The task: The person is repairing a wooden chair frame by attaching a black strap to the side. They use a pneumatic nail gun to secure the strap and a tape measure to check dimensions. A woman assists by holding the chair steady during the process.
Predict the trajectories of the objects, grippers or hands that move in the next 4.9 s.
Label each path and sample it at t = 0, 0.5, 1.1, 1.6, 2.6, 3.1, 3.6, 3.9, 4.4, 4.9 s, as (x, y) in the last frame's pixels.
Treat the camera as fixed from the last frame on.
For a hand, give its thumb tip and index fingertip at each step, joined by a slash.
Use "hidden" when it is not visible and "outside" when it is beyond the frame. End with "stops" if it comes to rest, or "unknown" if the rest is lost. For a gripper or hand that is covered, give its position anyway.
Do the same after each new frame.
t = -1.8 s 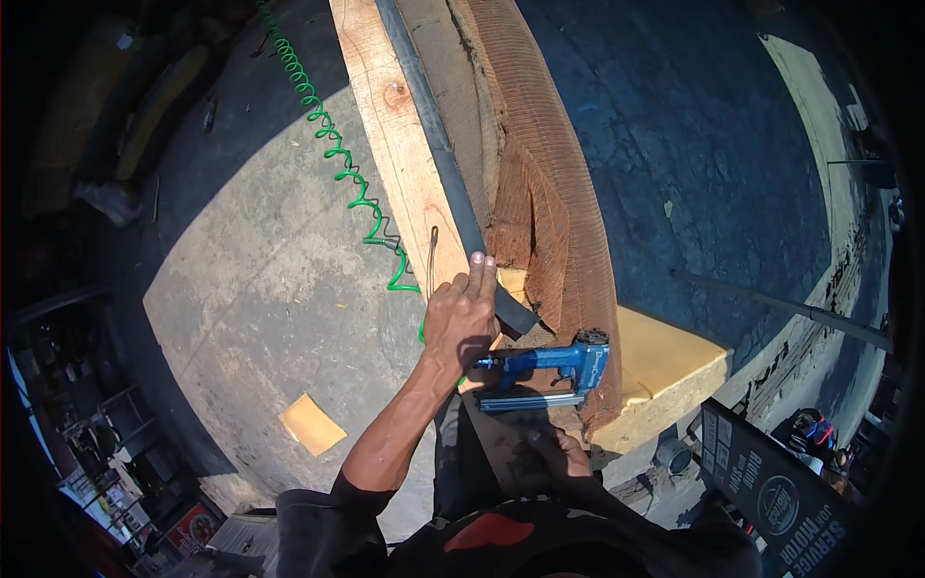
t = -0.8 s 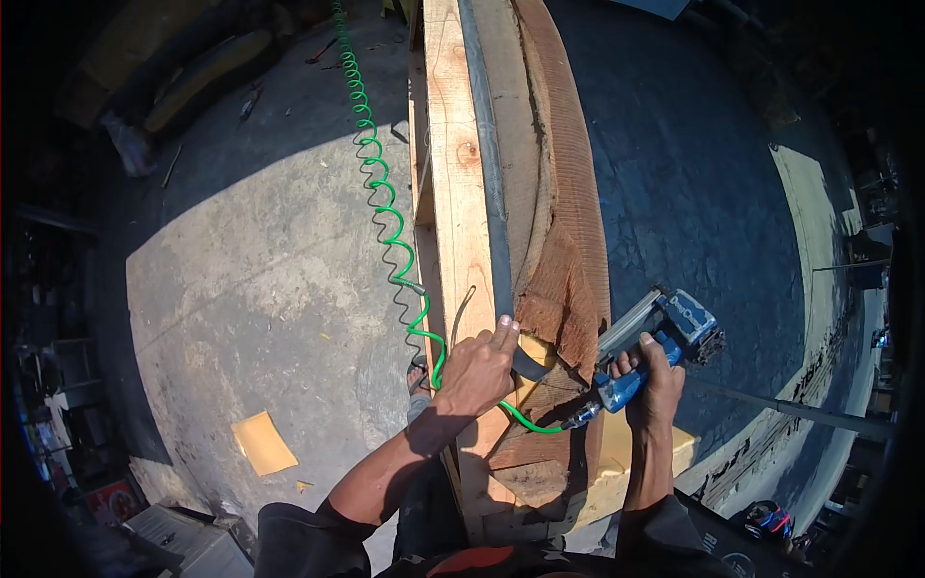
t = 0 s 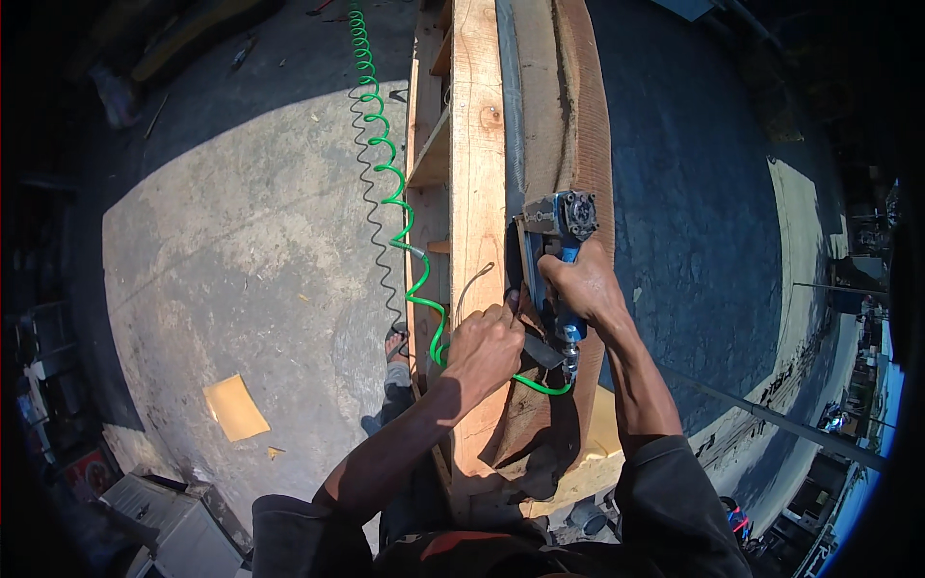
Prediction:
blue pneumatic nail gun: (558, 260) (562, 277) (593, 329) (574, 436) (592, 453) (619, 453) (556, 476) (546, 513) (600, 438) (557, 331)
long black rubber strap: (515, 166) (517, 170) (518, 175) (521, 155) (521, 155) (533, 197) (534, 230) (523, 223) (521, 222) (518, 199)
thin strap offcut: (474, 282) (481, 298) (484, 301) (481, 288) (477, 316) (475, 329) (460, 341) (453, 321) (458, 338) hidden
brown upholstery fabric: (590, 166) (590, 166) (590, 166) (611, 274) (633, 292) (618, 329) stops
left hand: (506, 342)/(506, 333) (509, 345)/(507, 338) (502, 343)/(508, 326) (558, 289)/(547, 265) (557, 276)/(552, 269) (521, 378)/(531, 362) (517, 398)/(528, 380) (501, 371)/(516, 358) (503, 367)/(513, 353) (517, 377)/(517, 368)
right hand: (549, 263)/(556, 271) (549, 288)/(555, 293) (575, 332)/(571, 325) (581, 437)/(584, 426) (598, 454)/(602, 435) (601, 472)/(607, 449) (569, 468)/(566, 459) (564, 507)/(557, 498) (582, 456)/(594, 431) (557, 331)/(565, 340)

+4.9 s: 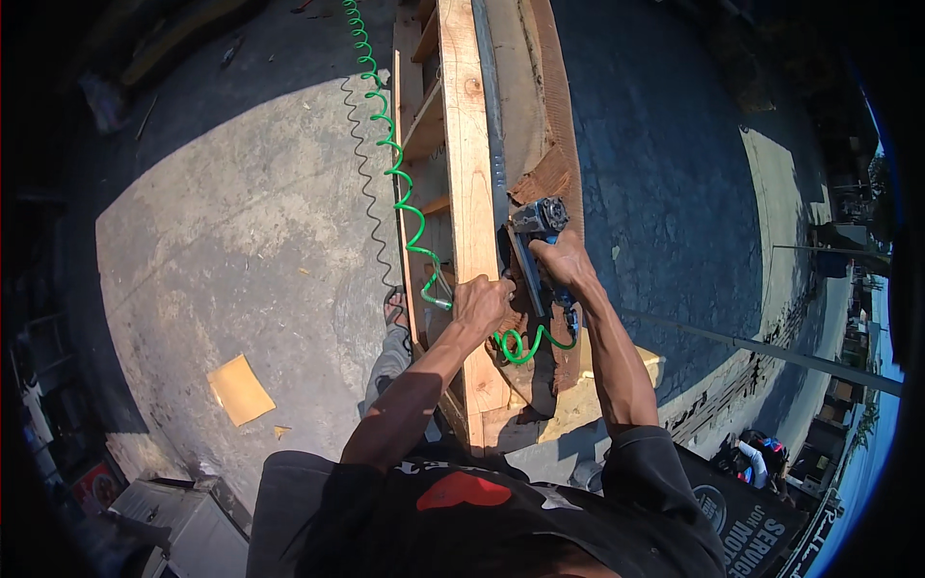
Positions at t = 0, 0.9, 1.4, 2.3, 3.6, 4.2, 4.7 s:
blue pneumatic nail gun: (538, 249) (541, 287) (536, 309) (280, 186) outside outside outside
long black rubber strap: (496, 144) (502, 168) (498, 161) outside stops
left hand: (508, 294)/(507, 288) (517, 344)/(509, 344) (498, 333)/(492, 327) (237, 168)/(228, 169) (262, 26)/(266, 39) outside outside
right hand: (537, 246)/(545, 256) (536, 283)/(546, 291) (527, 303)/(534, 314) (238, 210)/(256, 208) outside outside outside

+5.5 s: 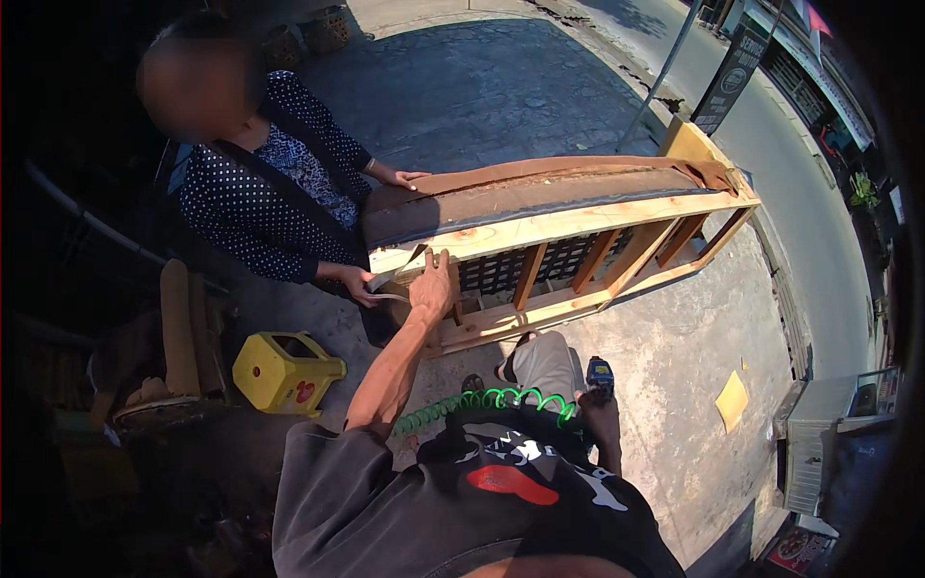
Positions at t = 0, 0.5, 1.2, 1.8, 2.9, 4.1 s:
blue pneumatic nail gun: (598, 384) (592, 353) (599, 333) (589, 320) (541, 253) (638, 230)
long black rubber strap: (556, 207) (556, 207) (556, 207) (556, 207) (518, 165) (618, 143)
thin strap offcut: (405, 266) (411, 289) (418, 318) (432, 325) hidden hidden
left hand: (447, 285)/(441, 252) (472, 241)/(461, 217) (464, 289)/(463, 263) (466, 296)/(461, 265) (410, 260)/(408, 250) (537, 237)/(542, 223)
right hand: (579, 395)/(585, 400) (573, 362)/(573, 365) (587, 338)/(597, 333) (581, 326)/(586, 327) (536, 262)/(542, 259) (636, 231)/(637, 236)

